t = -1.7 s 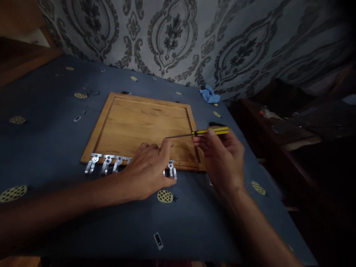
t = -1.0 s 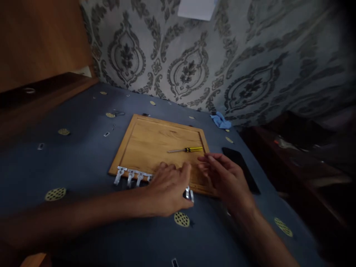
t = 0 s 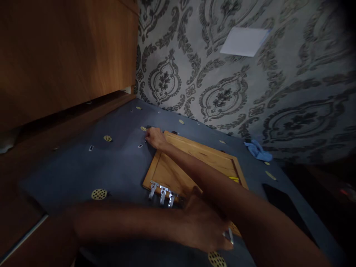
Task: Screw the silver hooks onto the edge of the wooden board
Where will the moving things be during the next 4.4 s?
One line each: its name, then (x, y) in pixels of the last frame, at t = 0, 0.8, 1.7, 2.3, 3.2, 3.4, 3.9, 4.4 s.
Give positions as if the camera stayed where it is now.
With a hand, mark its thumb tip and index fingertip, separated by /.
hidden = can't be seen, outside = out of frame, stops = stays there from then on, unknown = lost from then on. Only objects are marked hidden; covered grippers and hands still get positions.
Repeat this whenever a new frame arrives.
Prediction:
small screw: (169, 160) (244, 218) (230, 227) (230, 227) hidden hidden hidden hidden
right hand: (142, 138)/(145, 133) (245, 216)/(247, 218) (232, 232)/(222, 228) (233, 233)/(230, 232) (231, 233)/(221, 225) (230, 230)/(221, 225) (231, 231)/(223, 226) (235, 236)/(228, 224)

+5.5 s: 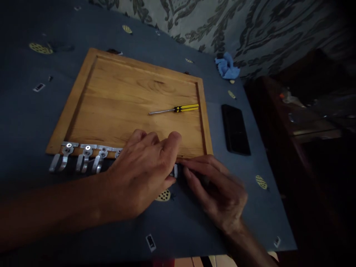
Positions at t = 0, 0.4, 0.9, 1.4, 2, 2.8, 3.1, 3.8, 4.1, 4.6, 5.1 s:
left hand: (167, 169)/(175, 153) (166, 168)/(175, 151) (168, 170)/(174, 149) (167, 173)/(173, 148) (173, 155)/(173, 143) (155, 163)/(162, 163) (161, 163)/(162, 165) (171, 176)/(177, 153) (169, 174)/(176, 151) (168, 174)/(175, 148) (166, 173)/(171, 147)
right hand: (182, 168)/(175, 163) (173, 188)/(167, 172) (157, 194)/(165, 174) (174, 206)/(170, 197) (168, 192)/(160, 176) (172, 176)/(172, 174) (177, 178)/(174, 182) (183, 168)/(170, 157) (182, 170)/(168, 158) (179, 170)/(166, 158) (184, 170)/(173, 157)

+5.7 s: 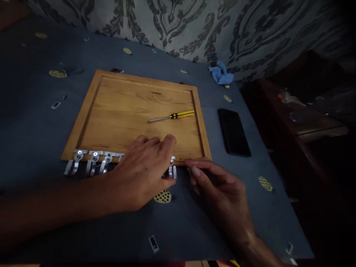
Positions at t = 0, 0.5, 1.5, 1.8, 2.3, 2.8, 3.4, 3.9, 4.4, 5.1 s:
yellow and black screwdriver: (174, 116) (174, 116) (174, 116) (174, 116) (174, 116) (174, 116) (171, 117) (179, 125) (177, 134) (233, 153)
small screw: (189, 167) (175, 161) hidden hidden hidden hidden hidden hidden hidden hidden
right hand: (189, 166)/(183, 164) (178, 167)/(174, 165) (172, 163)/(172, 166) (168, 159)/(172, 163) (172, 162)/(169, 165) (182, 159)/(177, 158) (171, 122)/(164, 104) (202, 118)/(197, 119) (187, 141)/(185, 140) (263, 142)/(250, 143)

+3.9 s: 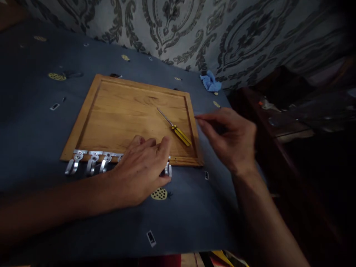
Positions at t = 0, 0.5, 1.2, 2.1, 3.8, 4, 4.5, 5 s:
yellow and black screwdriver: (174, 128) (172, 136) (218, 149) (204, 150) (209, 155) (205, 152) (205, 147) (205, 150)
right hand: (194, 121)/(190, 122) (181, 142)/(180, 142) (239, 139)/(232, 141) (210, 149)/(198, 135) (200, 152)/(206, 140) (197, 154)/(197, 145) (194, 146)/(200, 140) (186, 149)/(194, 152)

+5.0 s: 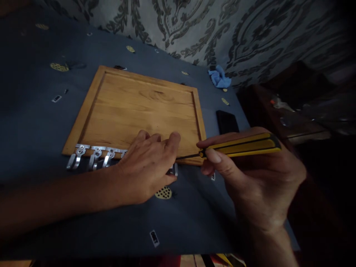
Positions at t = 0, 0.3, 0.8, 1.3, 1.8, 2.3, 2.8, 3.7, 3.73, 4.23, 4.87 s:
yellow and black screwdriver: (221, 149) (220, 147) (221, 148) (221, 150) (223, 153) (224, 157) (225, 159) (224, 155) (223, 154) (222, 156) (230, 150)
right hand: (198, 147)/(206, 150) (206, 149)/(206, 146) (203, 151)/(206, 153) (204, 153)/(206, 147) (210, 151)/(213, 146) (214, 160)/(218, 149) (211, 160)/(218, 156) (213, 154)/(215, 144) (215, 155)/(215, 144) (208, 158)/(220, 141) (220, 148)/(237, 154)

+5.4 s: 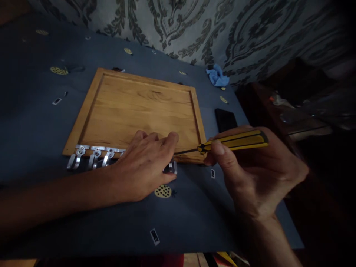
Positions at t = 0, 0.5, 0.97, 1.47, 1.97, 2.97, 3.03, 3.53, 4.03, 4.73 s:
yellow and black screwdriver: (217, 145) (218, 146) (218, 147) (218, 146) (227, 151) (216, 153) (216, 153) (216, 155) (247, 157) (219, 151)
right hand: (206, 141)/(211, 150) (205, 142)/(211, 149) (205, 143)/(212, 148) (204, 142)/(209, 143) (214, 147)/(221, 146) (204, 155)/(215, 148) (202, 154)/(220, 150) (202, 158)/(223, 147) (225, 151)/(230, 160) (211, 150)/(221, 135)

